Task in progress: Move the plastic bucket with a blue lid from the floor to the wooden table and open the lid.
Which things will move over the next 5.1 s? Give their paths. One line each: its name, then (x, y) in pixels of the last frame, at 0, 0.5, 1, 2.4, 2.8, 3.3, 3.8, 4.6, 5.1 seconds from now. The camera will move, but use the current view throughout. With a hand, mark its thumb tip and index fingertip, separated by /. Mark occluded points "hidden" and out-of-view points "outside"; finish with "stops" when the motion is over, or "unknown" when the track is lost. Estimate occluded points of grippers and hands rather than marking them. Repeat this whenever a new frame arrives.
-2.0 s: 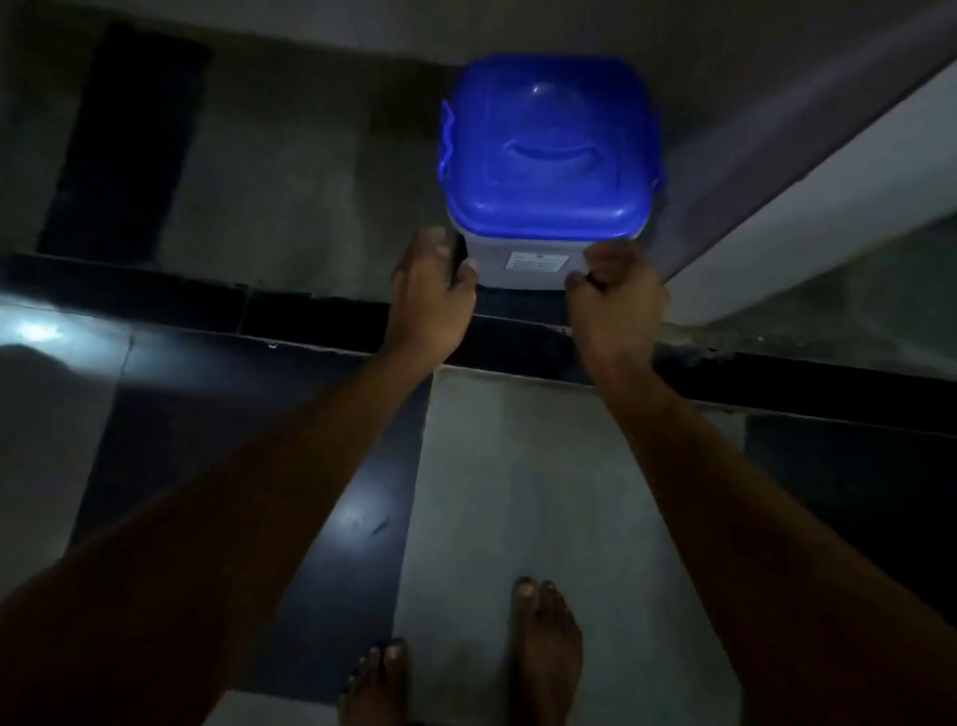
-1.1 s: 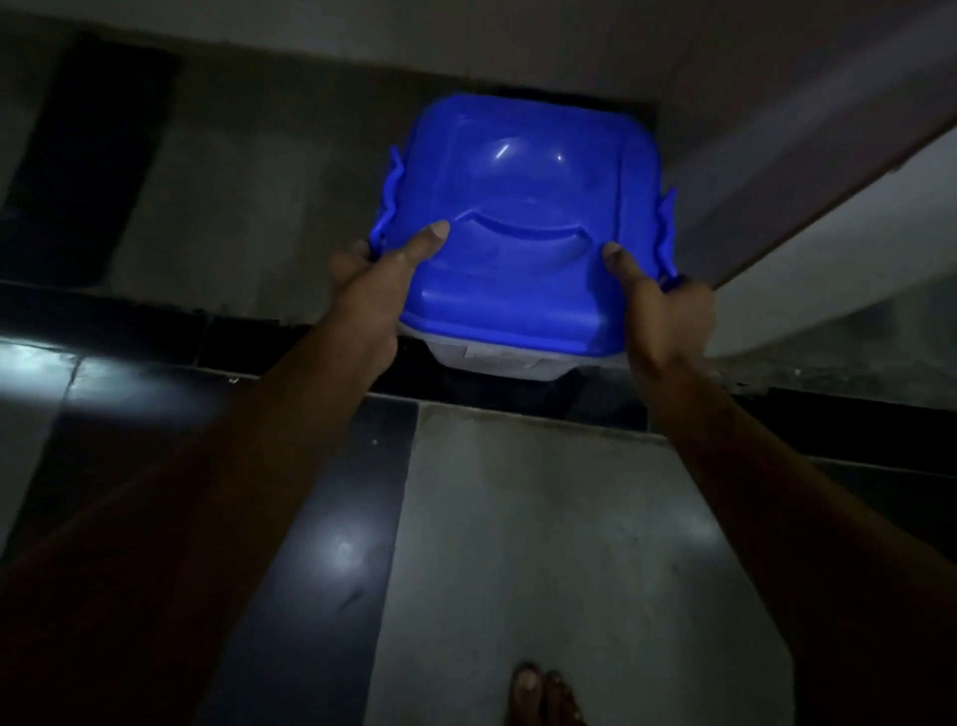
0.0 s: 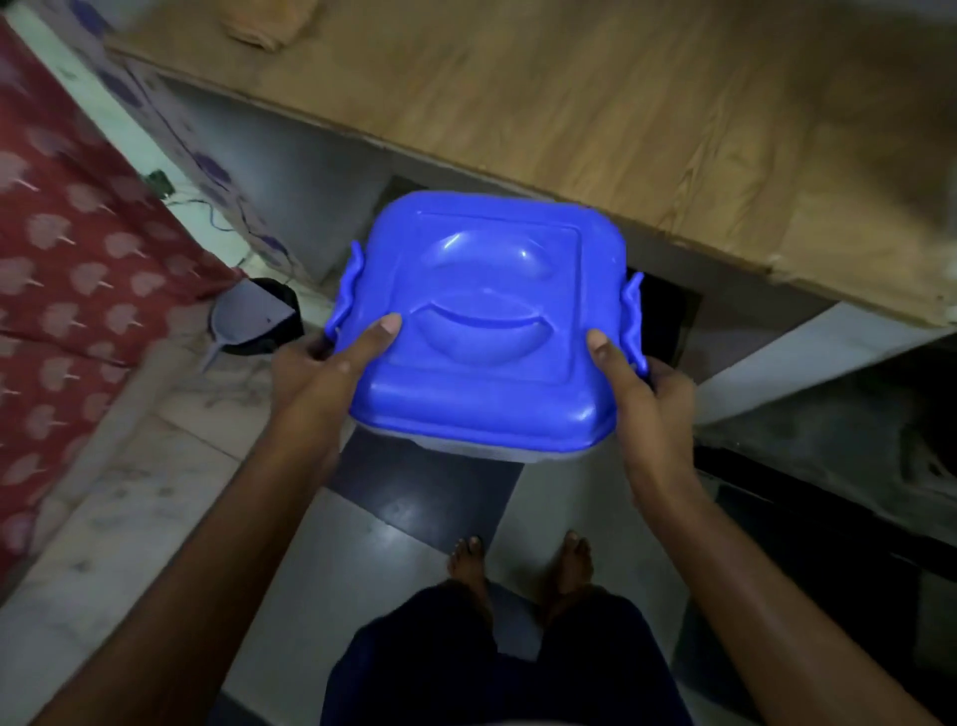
translucent plastic bucket: (478, 449) (502, 226) outside outside outside outside outside outside outside
blue plastic lid: (484, 317) outside outside outside outside outside outside outside outside
left hand: (397, 326)/(381, 326) outside/(348, 59) outside outside outside outside outside outside outside
right hand: (595, 333)/(599, 378) (779, 35)/(710, 161) outside outside outside outside outside outside outside

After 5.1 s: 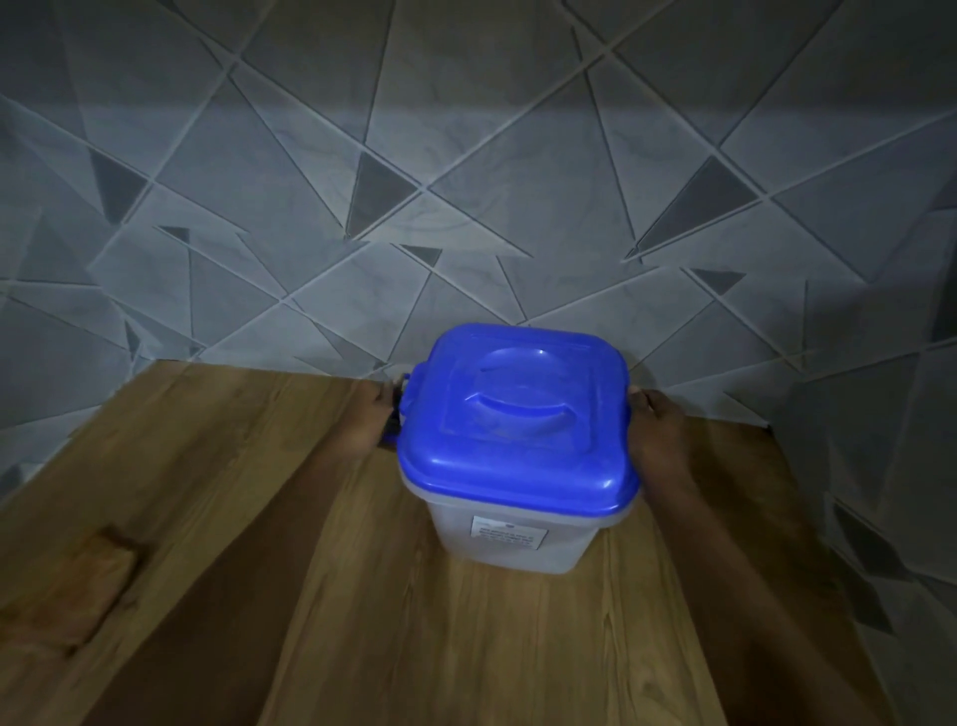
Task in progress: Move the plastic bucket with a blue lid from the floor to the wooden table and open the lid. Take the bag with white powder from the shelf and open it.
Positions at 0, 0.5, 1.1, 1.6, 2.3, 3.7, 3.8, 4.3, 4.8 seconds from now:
translucent plastic bucket: (514, 528) (509, 447) stops
blue plastic lid: (517, 413) (502, 410) (511, 376) (715, 383) (731, 469) (689, 503) (689, 503) (689, 503) hidden
left hand: (392, 382)/(403, 405) (416, 365)/(436, 372) (412, 326)/(428, 329) (616, 338)/(601, 333) (727, 478)/(677, 444) (650, 568)/(642, 542) (617, 578)/(616, 555) (291, 563)/(288, 539) outside
right hand: (630, 389)/(615, 402) (612, 377)/(592, 385) (637, 349)/(631, 336) (861, 418)/(855, 404) (828, 507)/(794, 504) (689, 579)/(689, 576) (665, 578)/(665, 572) (383, 561)/(376, 554) outside

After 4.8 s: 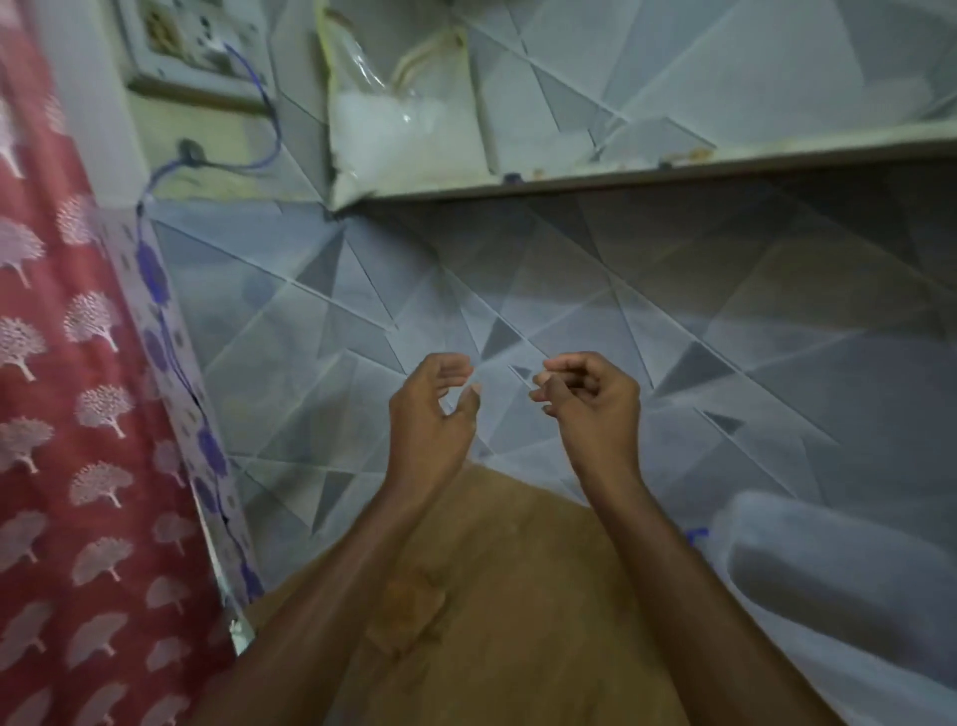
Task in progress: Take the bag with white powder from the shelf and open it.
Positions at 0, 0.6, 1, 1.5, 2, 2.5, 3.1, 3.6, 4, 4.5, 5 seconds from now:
clear zip bag of white powder: (404, 127) (404, 127) (404, 127) (396, 137) (406, 116) (345, 80) (277, 183) (363, 390) (438, 478) (532, 553) (544, 558)
left hand: (475, 384)/(470, 366) (401, 198)/(391, 186) (370, 98)/(340, 75) (347, 56)/(337, 61) (344, 27)/(343, 30) outside outside/(56, 21) (211, 300)/(217, 312) (332, 406)/(340, 406) (461, 495)/(465, 495) (490, 521)/(492, 523)
right hand: (549, 377)/(547, 370) (477, 189)/(474, 187) (415, 113)/(419, 106) (424, 98)/(429, 98) (454, 52)/(507, 33) (429, 3)/(435, 30) (417, 95)/(418, 123) (476, 304)/(476, 330) (545, 402)/(539, 428) (616, 476)/(614, 486) (596, 472)/(601, 475)

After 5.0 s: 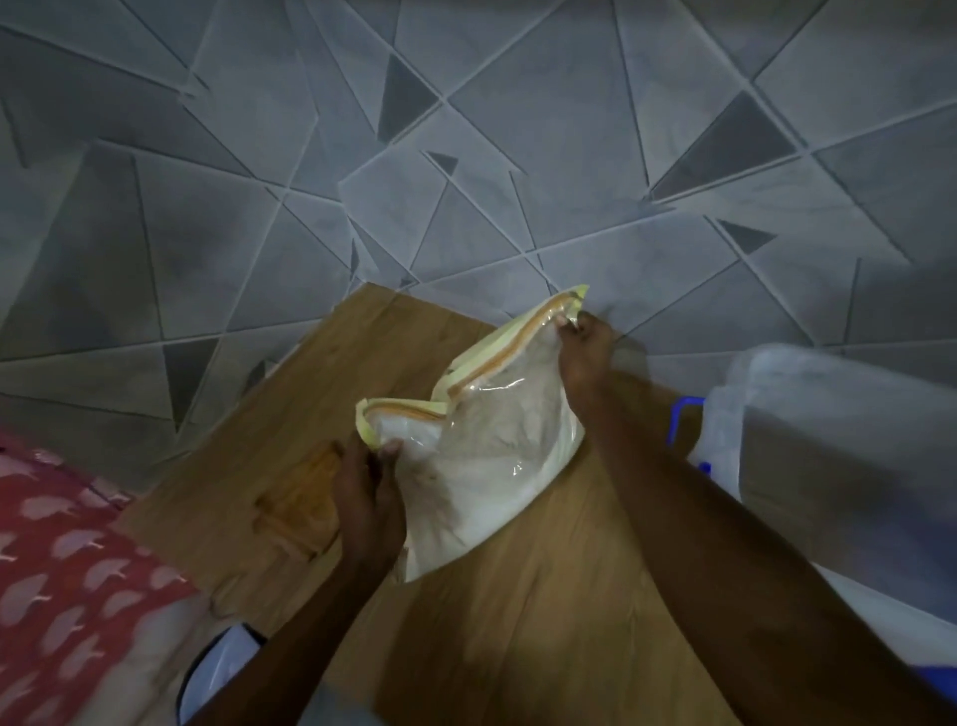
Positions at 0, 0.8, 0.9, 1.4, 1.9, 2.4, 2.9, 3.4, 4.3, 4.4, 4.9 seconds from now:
clear zip bag of white powder: (481, 446) (485, 443) (485, 443) (478, 444) (468, 440) (467, 441) (459, 456) (457, 449) (450, 442) (447, 450) (454, 458)
left hand: (391, 440)/(398, 435) (368, 367)/(362, 398) (419, 344)/(408, 367) (575, 278)/(556, 306) (565, 277)/(546, 279) (551, 318)/(529, 321) (519, 333)/(499, 343) (472, 403)/(460, 416) (415, 409)/(378, 422) (411, 420)/(371, 431) (393, 459)/(388, 435)
right hand: (553, 321)/(560, 330) (573, 295)/(570, 296) (578, 291)/(579, 294) (584, 305)/(575, 299) (568, 331)/(555, 318) (536, 374)/(519, 364) (506, 417)/(483, 406) (474, 420)/(460, 414) (407, 459)/(397, 462) (440, 441)/(435, 440) (493, 409)/(444, 376)

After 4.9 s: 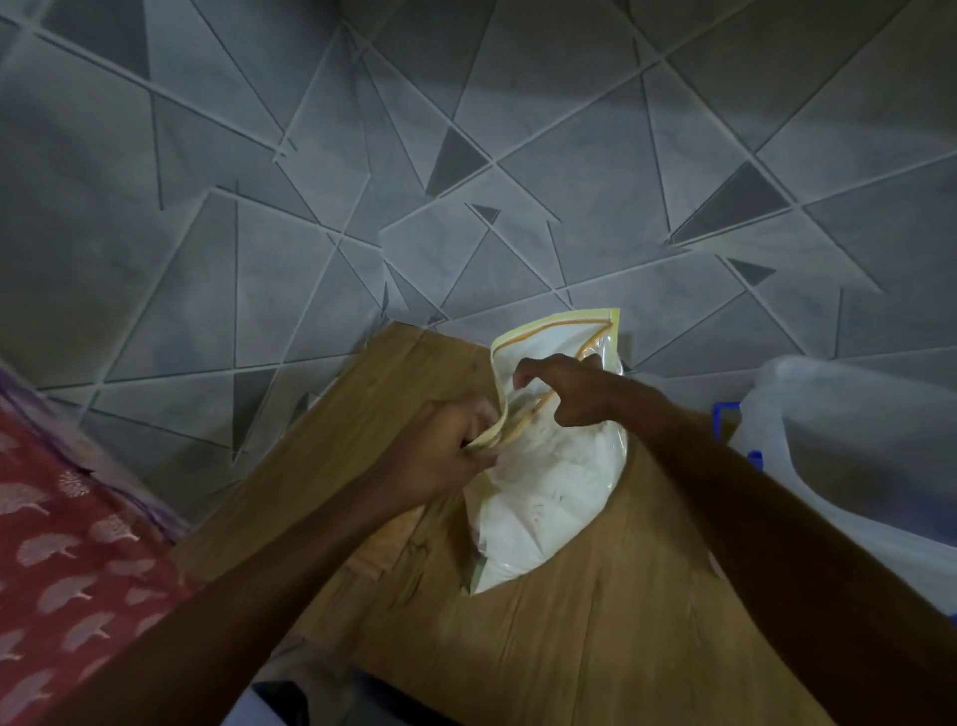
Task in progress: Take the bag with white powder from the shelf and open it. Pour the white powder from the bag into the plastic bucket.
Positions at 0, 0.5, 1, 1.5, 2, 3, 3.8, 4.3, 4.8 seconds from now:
clear zip bag of white powder: (541, 457) (543, 454) (561, 455) (553, 453) (553, 433) (537, 393) (530, 347) (581, 270) (698, 249)
left hand: (504, 452)/(499, 431) (501, 443)/(482, 456) (523, 470)/(507, 478) (505, 459)/(499, 441) (500, 398)/(511, 391) (474, 342)/(468, 330) (414, 324)/(439, 329) (418, 200)/(449, 198) (499, 54)/(530, 79)
right hand: (567, 415)/(520, 389) (567, 411)/(563, 399) (591, 410)/(587, 402) (568, 394)/(554, 393) (591, 378)/(567, 366) (550, 366)/(546, 367) (577, 273)/(569, 272) (700, 162)/(683, 161) (879, 138)/(931, 181)

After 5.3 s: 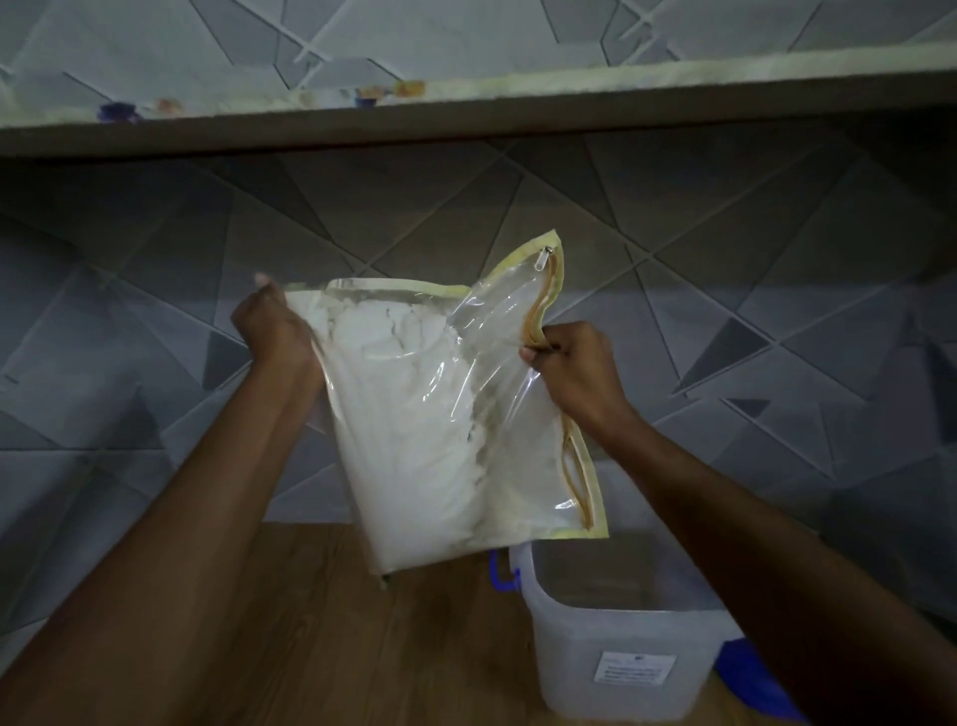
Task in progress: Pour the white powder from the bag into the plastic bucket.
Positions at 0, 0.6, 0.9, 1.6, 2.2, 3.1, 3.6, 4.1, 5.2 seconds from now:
clear zip bag of white powder: (446, 416) (461, 418) (460, 408) (473, 399) (476, 396) (482, 392) (493, 389) (500, 390) (507, 379)
left hand: (265, 276)/(291, 287) (302, 271)/(320, 278) (309, 247)/(326, 258) (328, 229)/(348, 241) (332, 223)/(356, 237) (341, 225)/(345, 241) (359, 218)/(371, 233) (367, 214)/(382, 229) (382, 193)/(408, 209)
right hand: (523, 348)/(545, 372) (543, 357)/(542, 370) (549, 358)/(547, 368) (561, 358)/(557, 371) (565, 360)/(562, 372) (571, 367)/(569, 375) (577, 377)/(580, 388) (590, 382)/(593, 394) (595, 375)/(595, 384)

